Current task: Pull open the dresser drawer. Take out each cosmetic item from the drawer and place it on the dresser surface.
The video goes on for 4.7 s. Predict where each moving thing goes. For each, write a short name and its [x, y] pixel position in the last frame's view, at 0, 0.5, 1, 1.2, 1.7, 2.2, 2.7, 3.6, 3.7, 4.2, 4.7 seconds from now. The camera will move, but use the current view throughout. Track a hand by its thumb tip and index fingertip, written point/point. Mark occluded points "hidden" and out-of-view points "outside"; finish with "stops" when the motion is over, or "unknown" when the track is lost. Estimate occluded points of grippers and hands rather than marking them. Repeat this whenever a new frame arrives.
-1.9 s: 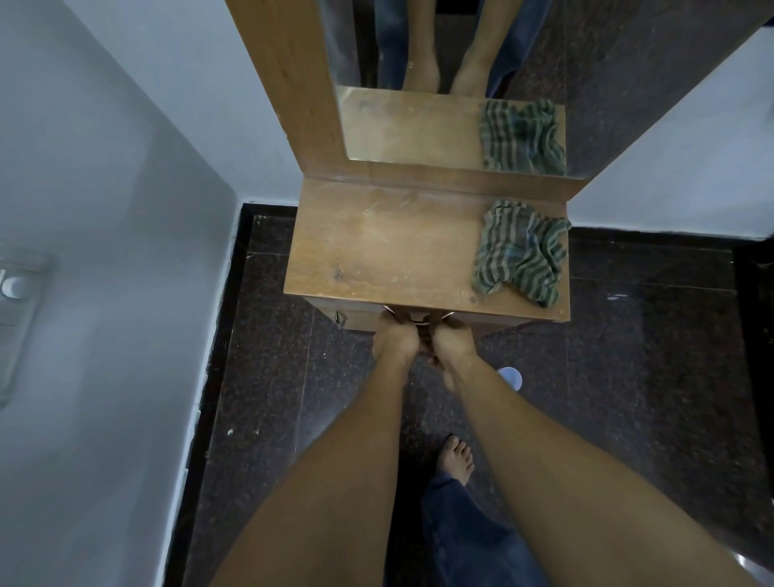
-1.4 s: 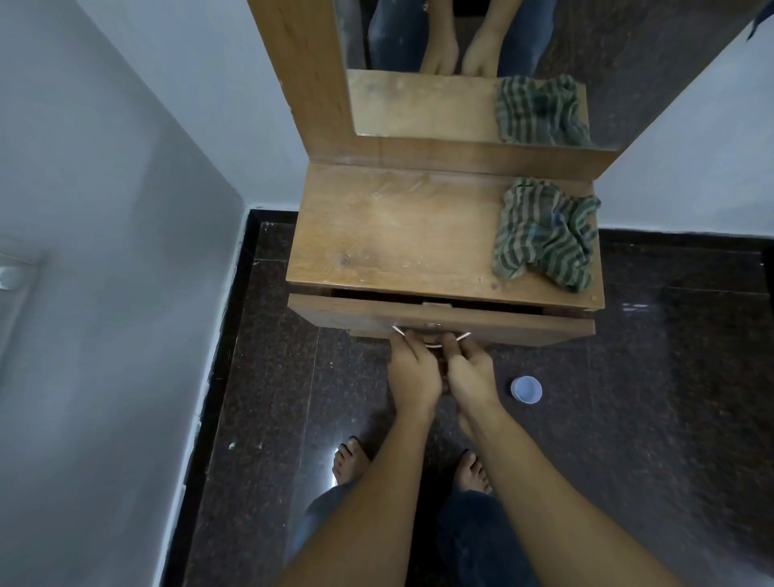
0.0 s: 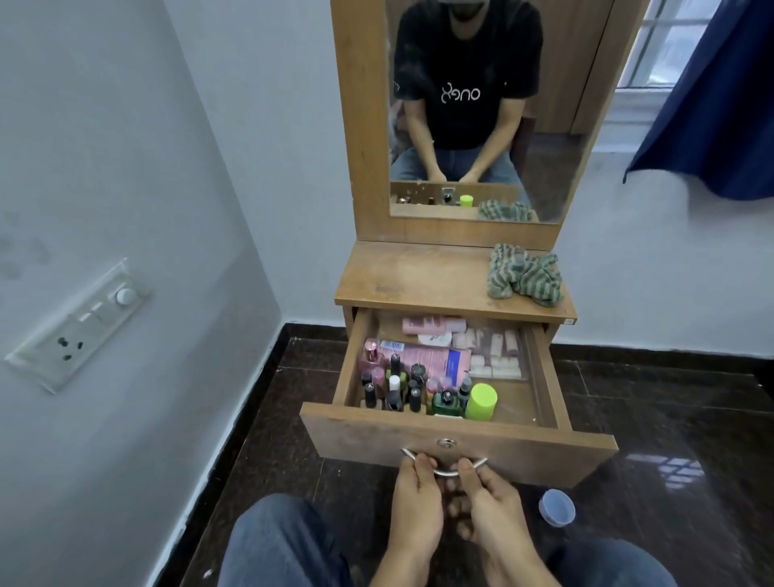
large pink lotion tube with blue label: [423, 363] [423, 363] [423, 363] [423, 363] [423, 363] [432, 350] [369, 225] [367, 193] stops

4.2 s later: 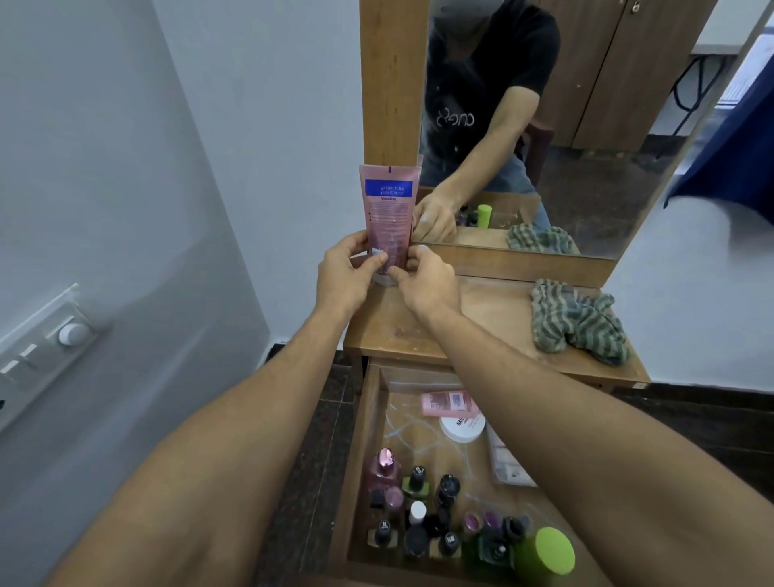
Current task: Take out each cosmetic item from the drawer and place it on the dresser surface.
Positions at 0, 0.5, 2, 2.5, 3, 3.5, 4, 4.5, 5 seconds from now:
small pink bottle with white cap: [451, 403] [451, 403] [400, 253] [382, 260] [382, 257] [371, 259] stops
pink perfume bottle with metallic cap: [385, 468] [385, 468] [385, 468] [385, 468] [385, 468] [385, 468] [388, 470] [407, 320] [377, 277]
left hand: [385, 251]/[374, 229] [361, 300]/[346, 279] [403, 283]/[381, 262] [389, 280]/[378, 282] [384, 284]/[375, 280] [369, 299]/[360, 289] [335, 321]/[333, 308] [363, 341]/[351, 316] [397, 299]/[370, 301]
right hand: [389, 263]/[401, 255] [459, 388]/[468, 390] [399, 250]/[402, 199] [378, 268]/[391, 251] [381, 271]/[392, 252] [410, 423]/[410, 402] [381, 471]/[386, 461] [409, 303]/[411, 300] [377, 261]/[381, 257]

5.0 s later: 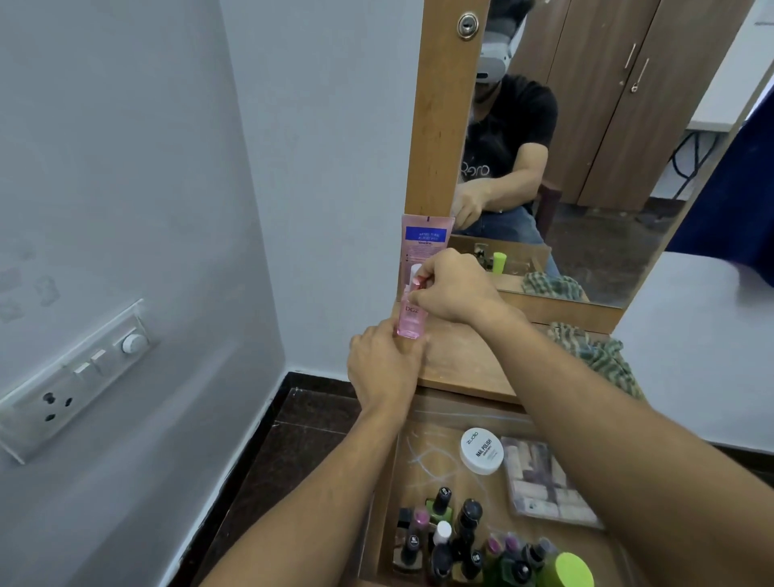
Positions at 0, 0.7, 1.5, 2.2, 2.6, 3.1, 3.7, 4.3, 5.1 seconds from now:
green nail polish with black cap: [440, 505] [440, 505] [440, 505] [442, 362] [409, 325] [406, 332] stops
pink lip balm with red base: [420, 522] [420, 522] [420, 522] [420, 522] [420, 522] [420, 522] [420, 522] [424, 510] [421, 330]
left hand: [428, 331]/[401, 332] [426, 334]/[399, 335] [410, 364]/[388, 339] [411, 359]/[396, 343] [425, 341]/[393, 333] [420, 338]/[395, 345] [420, 346]/[394, 347] [406, 370]/[386, 349] [406, 375]/[393, 351]
right hand: [413, 296]/[416, 293] [414, 299]/[423, 288] [435, 487]/[435, 473] [447, 339]/[451, 346] [414, 305]/[420, 309] [413, 311]/[415, 311] [429, 327]/[434, 332] [417, 521]/[420, 500] [433, 309]/[429, 312]

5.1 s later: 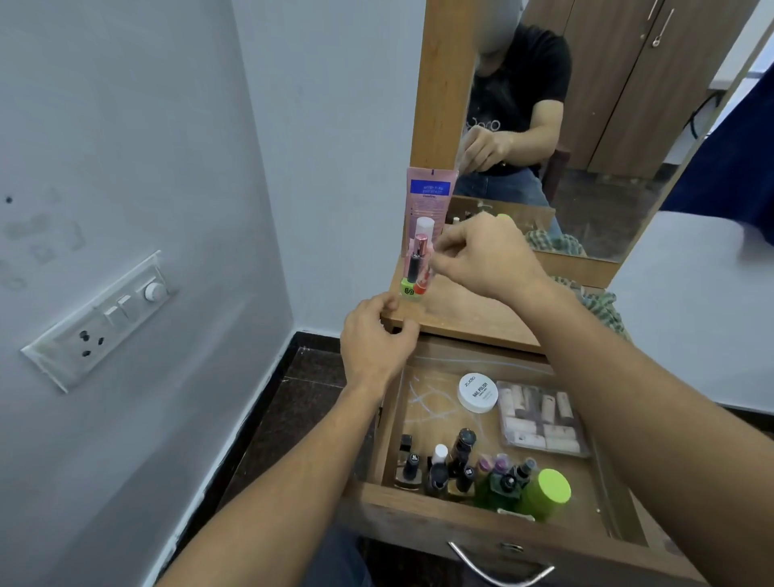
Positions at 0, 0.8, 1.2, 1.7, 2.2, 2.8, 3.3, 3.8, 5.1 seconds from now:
pink lip balm with red base: [424, 274] [406, 288] [409, 276] stops
small bottle with black patterned cap: [464, 444] [464, 444] [464, 444] [464, 444] [465, 426] [402, 294] [406, 299] stops
lime green roll-on bottle: [545, 494] [545, 494] [545, 494] [545, 494] [545, 494] [545, 494] [545, 494] [545, 494] [565, 486]
left hand: [410, 318]/[398, 298] [413, 297]/[399, 292] [420, 302]/[399, 294] [400, 321]/[393, 295] [401, 324]/[393, 294] [419, 318]/[395, 307] [412, 313]/[395, 302] [412, 313]/[397, 307] [477, 327]/[451, 311]
right hand: [436, 255]/[432, 258] [406, 268]/[409, 268] [451, 302]/[455, 304] [452, 438]/[460, 428] [461, 431]/[469, 415] [402, 278]/[408, 278] [409, 282]/[413, 286] [408, 293]/[411, 283] [567, 491]/[584, 475]

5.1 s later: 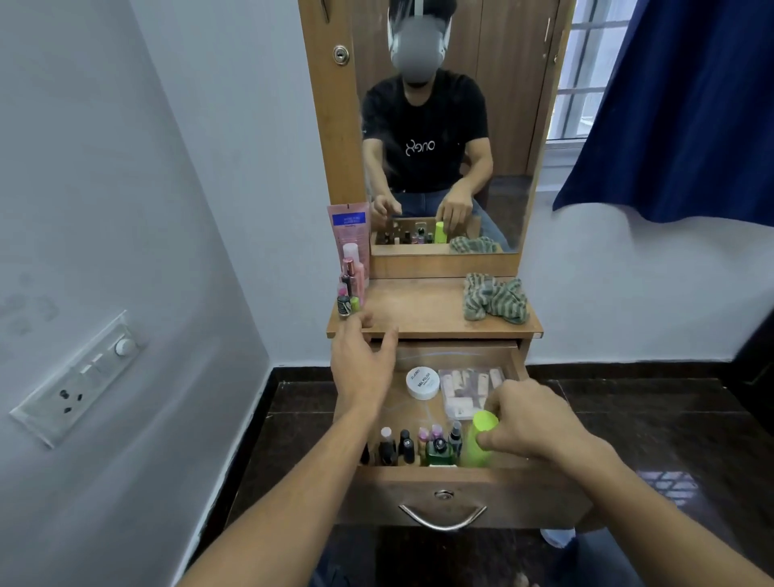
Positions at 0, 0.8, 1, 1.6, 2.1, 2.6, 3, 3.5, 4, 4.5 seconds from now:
lime green roll-on bottle: [480, 437] [384, 258] [380, 257] stops
clear green bottle with black cap: [439, 453] [439, 453] [439, 453] [439, 453] [439, 453] [439, 453] [441, 454] [434, 446] [390, 299] [378, 273]
left hand: [394, 324]/[373, 315] [396, 323]/[393, 313] [392, 321]/[392, 310] [393, 324]/[390, 307] [401, 328]/[391, 309] [383, 347]/[384, 335] [383, 359]/[386, 350] [378, 358]/[378, 350] [376, 333]/[379, 326] [390, 306]/[384, 295]
right hand: [482, 440]/[499, 426] [378, 251]/[389, 250] [375, 253]/[385, 250] [372, 255]/[382, 256] [420, 324]/[427, 317] [446, 440]/[441, 427] [431, 454]/[431, 431] [433, 429]/[441, 425] [392, 281]/[403, 282] [375, 256]/[382, 259]

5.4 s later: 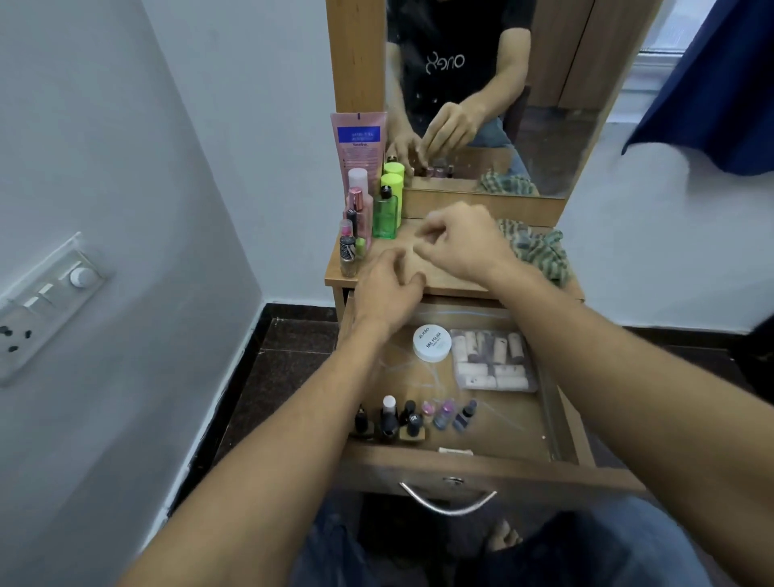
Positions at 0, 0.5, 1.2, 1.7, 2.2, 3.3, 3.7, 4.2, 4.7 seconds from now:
small blue spray bottle: [464, 416] [464, 416] [463, 348] [394, 218] [378, 227] stops
blue lip balm with purple cap: [444, 415] [444, 415] [444, 415] [444, 415] [444, 415] [444, 415] [444, 415] [442, 413] [409, 239]
left hand: [419, 273]/[403, 253] [415, 288]/[400, 261] [402, 274]/[398, 262] [388, 270]/[392, 266] [387, 271]/[390, 264] [389, 273]/[392, 267] [396, 283]/[396, 271] [392, 296]/[398, 272] [376, 286]/[390, 267]
right hand: [421, 244]/[418, 242] [464, 387]/[460, 377] [464, 339]/[476, 339] [395, 204]/[401, 208] [380, 213]/[387, 216] [406, 266]/[403, 264] [449, 391]/[439, 381] [454, 412]/[446, 403] [408, 239]/[420, 236]

